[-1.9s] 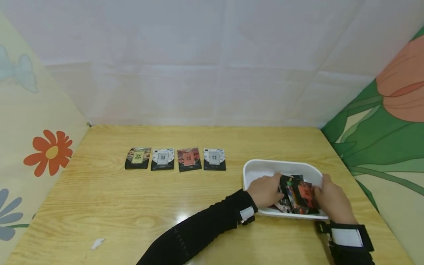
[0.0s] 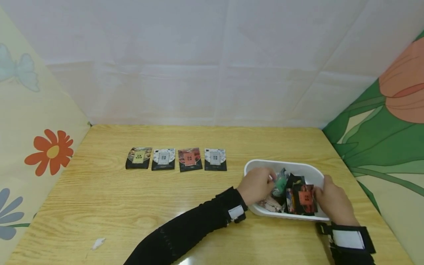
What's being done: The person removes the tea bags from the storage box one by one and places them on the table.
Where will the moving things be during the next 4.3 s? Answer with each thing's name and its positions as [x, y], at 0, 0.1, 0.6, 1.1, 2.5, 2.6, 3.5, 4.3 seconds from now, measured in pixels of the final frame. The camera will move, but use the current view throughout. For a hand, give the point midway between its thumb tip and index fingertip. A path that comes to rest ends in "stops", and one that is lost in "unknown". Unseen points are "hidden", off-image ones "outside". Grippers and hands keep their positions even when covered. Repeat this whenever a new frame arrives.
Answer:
tea bag with teal green label: [281, 183] [278, 183] [269, 173] [219, 176] [125, 188] [123, 188] [128, 192] [125, 190]
left hand: [284, 180] [281, 177] [270, 167] [219, 164] [124, 178] [125, 178] [134, 175] [247, 192]

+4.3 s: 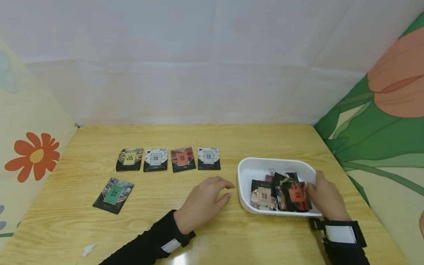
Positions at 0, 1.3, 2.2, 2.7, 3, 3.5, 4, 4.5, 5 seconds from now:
beige and black tea bag: [264, 195] [272, 199] [263, 189] [226, 175] [196, 180] [162, 183] [153, 192] [151, 192] [150, 192]
left hand: [241, 191] [279, 193] [273, 177] [231, 158] [204, 167] [176, 174] [165, 181] [160, 180] [234, 202]

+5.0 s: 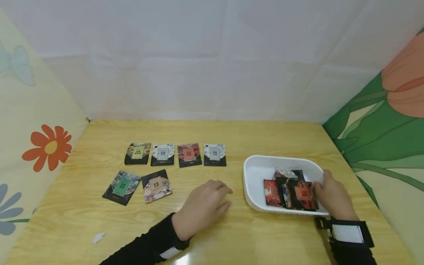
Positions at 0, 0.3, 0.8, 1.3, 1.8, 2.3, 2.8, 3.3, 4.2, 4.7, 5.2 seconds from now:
red and black tea bag: [303, 194] [303, 194] [303, 194] [305, 189] [304, 193] [299, 196] [298, 190] [286, 180] [194, 171] [189, 184] [188, 186]
left hand: [239, 198] [285, 212] [316, 209] [324, 208] [320, 197] [307, 197] [303, 191] [290, 185] [203, 170] [191, 185] [187, 186]

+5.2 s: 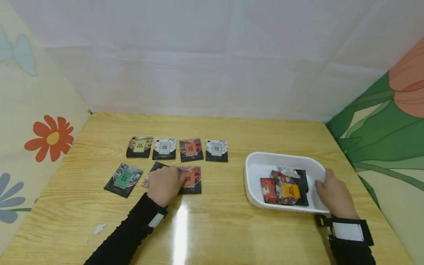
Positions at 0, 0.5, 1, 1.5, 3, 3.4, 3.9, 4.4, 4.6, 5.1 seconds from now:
tea bag with orange label: [291, 192] [291, 192] [291, 192] [297, 193] [292, 196] [291, 197] [289, 197] [285, 191] [282, 188] [287, 188]
left hand: [188, 181] [221, 185] [284, 197] [305, 189] [304, 182] [303, 181] [300, 184] [295, 177] [294, 173] [297, 166]

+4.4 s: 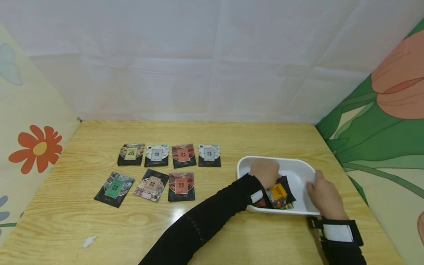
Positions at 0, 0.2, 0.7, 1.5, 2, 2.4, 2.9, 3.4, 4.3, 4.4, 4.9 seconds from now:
tea bag with orange label: [278, 193] [275, 190] [280, 190] [250, 164] [217, 172] [214, 183] [209, 184] stops
left hand: [287, 179] [286, 175] [288, 168] [251, 160] [220, 163] [218, 173] [213, 176] [218, 176] [292, 203] [292, 203] [282, 195]

